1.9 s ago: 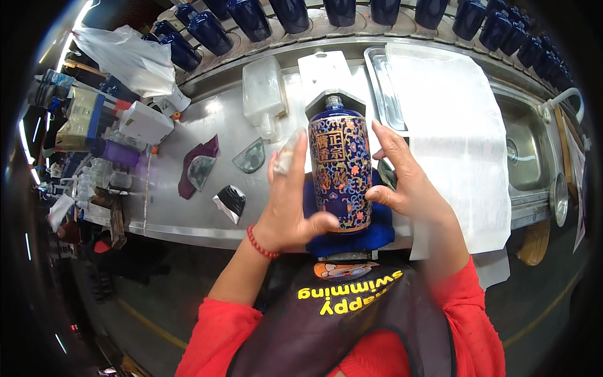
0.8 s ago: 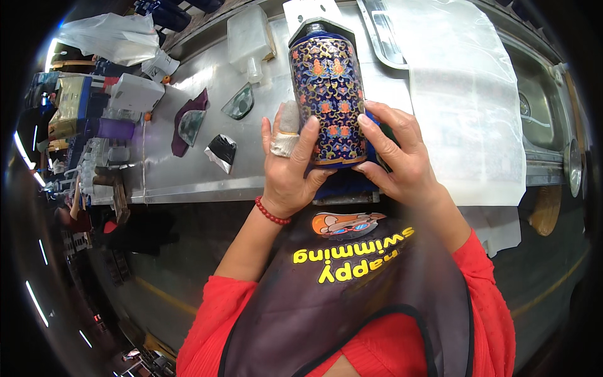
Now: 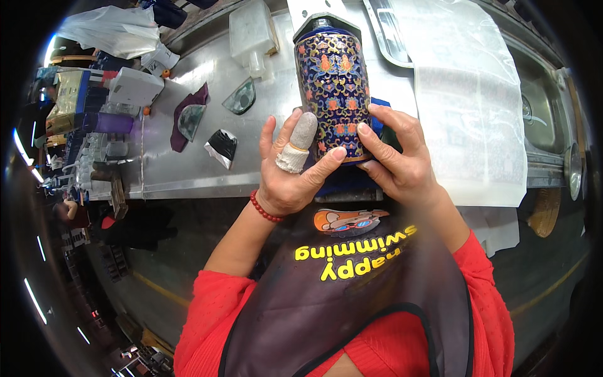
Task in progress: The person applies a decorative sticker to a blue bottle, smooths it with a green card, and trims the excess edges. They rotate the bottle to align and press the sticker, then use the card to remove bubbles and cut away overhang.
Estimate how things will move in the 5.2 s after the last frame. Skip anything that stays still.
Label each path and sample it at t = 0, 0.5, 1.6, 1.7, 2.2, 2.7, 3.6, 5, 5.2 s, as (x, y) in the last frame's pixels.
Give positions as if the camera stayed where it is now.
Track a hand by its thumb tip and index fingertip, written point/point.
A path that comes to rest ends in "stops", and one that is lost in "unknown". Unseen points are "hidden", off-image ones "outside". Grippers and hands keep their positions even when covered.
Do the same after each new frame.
green scraper card: hidden (378, 136) (395, 142) (398, 136) (384, 91) hidden hidden hidden hidden
left hand: (326, 162)/(344, 148) (326, 166)/(343, 148) (330, 178)/(332, 146) (324, 160)/(319, 123) (334, 99)/(311, 48) (341, 98)/(328, 45) (340, 91)/(328, 42) (334, 79)/(327, 43) (333, 81)/(324, 46)
right hand: (366, 162)/(357, 128) (369, 168)/(360, 138) (369, 171)/(361, 134) (367, 165)/(361, 123) (352, 104)/(351, 49) stops

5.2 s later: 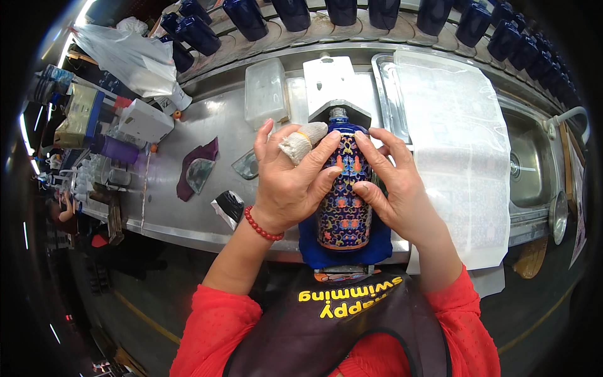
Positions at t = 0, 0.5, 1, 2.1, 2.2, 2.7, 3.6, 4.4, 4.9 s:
green scraper card: hidden (385, 161) (383, 158) (395, 179) (397, 180) (421, 175) hidden hidden (419, 138)
left hand: (339, 170)/(335, 136) (340, 170)/(337, 135) (341, 171)/(337, 135) (330, 156)/(333, 128) (328, 153)/(333, 127) (328, 146)/(338, 134) (326, 151)/(329, 144) (332, 147)/(338, 133) (356, 168)/(350, 119)
right hand: (353, 188)/(358, 139) (355, 184)/(356, 139) (353, 186)/(354, 138) (371, 192)/(380, 134) (376, 192)/(384, 134) (427, 182)/(417, 136) (384, 168)/(353, 135) (397, 159)/(374, 119) (416, 132)/(415, 107)

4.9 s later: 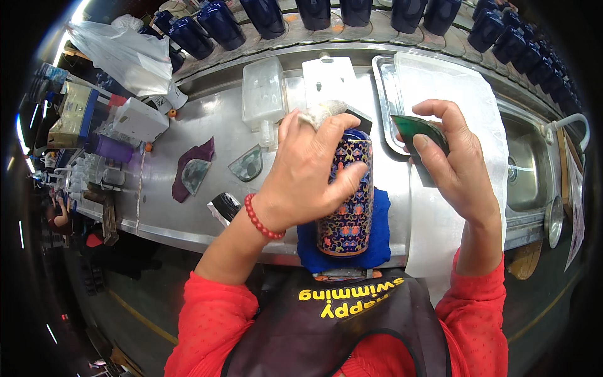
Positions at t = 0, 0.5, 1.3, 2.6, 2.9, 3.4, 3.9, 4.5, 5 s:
green scraper card: (421, 144) (424, 151) (419, 150) (411, 152) (412, 152) (410, 149) (386, 128) (387, 128) (381, 132)
left hand: (356, 173)/(351, 123) (360, 255)/(378, 201) (322, 166)/(325, 134) (324, 161)/(321, 137) (326, 161)/(322, 138) (322, 161)/(322, 143) (320, 153)/(318, 138) (325, 142)/(321, 133) (325, 151)/(323, 140)
right hand: (418, 138)/(417, 112) (424, 140)/(426, 119) (420, 140)/(420, 119) (412, 141)/(411, 121) (413, 141)/(412, 123) (406, 138)/(405, 117) (383, 121)/(380, 100) (380, 121)/(383, 102) (374, 125)/(376, 104)

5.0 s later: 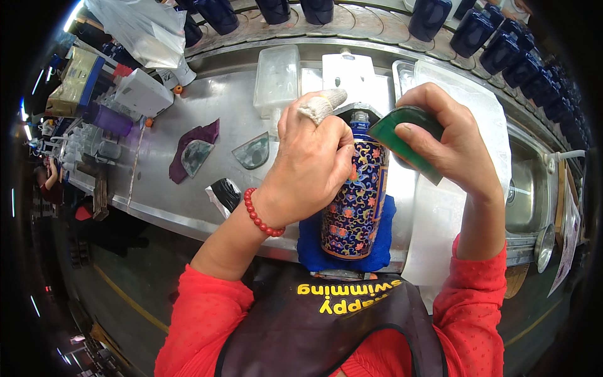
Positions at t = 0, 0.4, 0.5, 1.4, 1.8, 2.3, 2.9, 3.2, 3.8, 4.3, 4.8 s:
green scraper card: (405, 139) (403, 141) (404, 141) (406, 140) (407, 140) (393, 137) (387, 139) (384, 137) (385, 136) (387, 137) (398, 154)
left hand: (344, 149)/(344, 138) (336, 146)/(338, 134) (337, 145)/(339, 133) (340, 140)/(340, 130) (344, 143)/(341, 132) (345, 152)/(345, 141) (325, 156)/(332, 138) (325, 156)/(333, 141) (326, 162)/(334, 147) (318, 170)/(347, 152) (321, 168)/(338, 153)

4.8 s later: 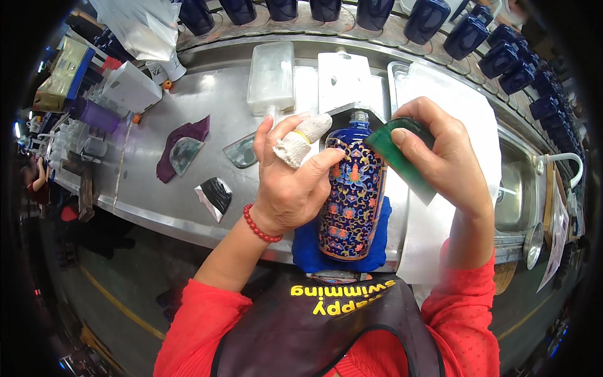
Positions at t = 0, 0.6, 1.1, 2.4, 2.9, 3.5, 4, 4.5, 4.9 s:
green scraper card: (400, 155) (401, 151) (417, 169) (422, 172) (429, 172) (412, 161) hidden hidden hidden
left hand: (321, 167)/(339, 152) (357, 190)/(356, 155) (367, 191)/(357, 145) (362, 184)/(356, 145) (337, 179)/(320, 132) (349, 192)/(343, 142) (352, 193)/(342, 140) (367, 223)/(334, 135) (355, 220)/(317, 129)
right hand: (398, 132)/(400, 120) (402, 132)/(402, 122) (419, 156)/(420, 143) (425, 157)/(427, 144) (430, 166)/(436, 146) (414, 173)/(404, 151) (407, 179)/(392, 148) (403, 185)/(384, 149) (405, 183)/(394, 145)

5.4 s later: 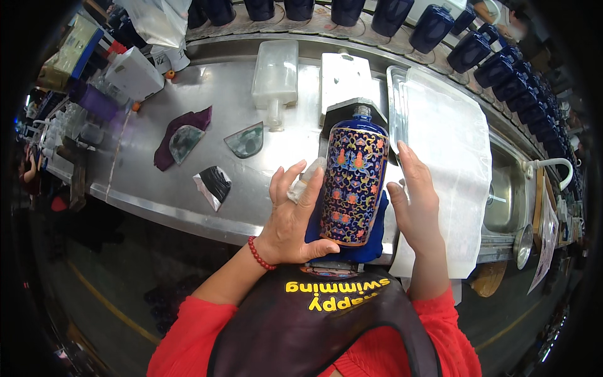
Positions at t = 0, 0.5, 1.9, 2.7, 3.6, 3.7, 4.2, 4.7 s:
blue bottle with floral decal: (354, 182) (354, 182) (353, 182) (354, 181) (352, 181) (346, 177) (342, 172) (343, 171)
left hand: (343, 249)/(320, 168) (351, 242)/(347, 183) (348, 204)/(348, 161) (350, 216)/(349, 169) (326, 265)/(327, 228) (317, 243)/(306, 200) (313, 231)/(301, 192) (310, 223)/(299, 187)
right hand: (390, 183)/(399, 146) (369, 208)/(381, 164) (366, 199)/(368, 160) (364, 198)/(369, 159) (366, 235)/(383, 196) (353, 241)/(369, 210) (347, 234)/(364, 207) (345, 229)/(364, 204)

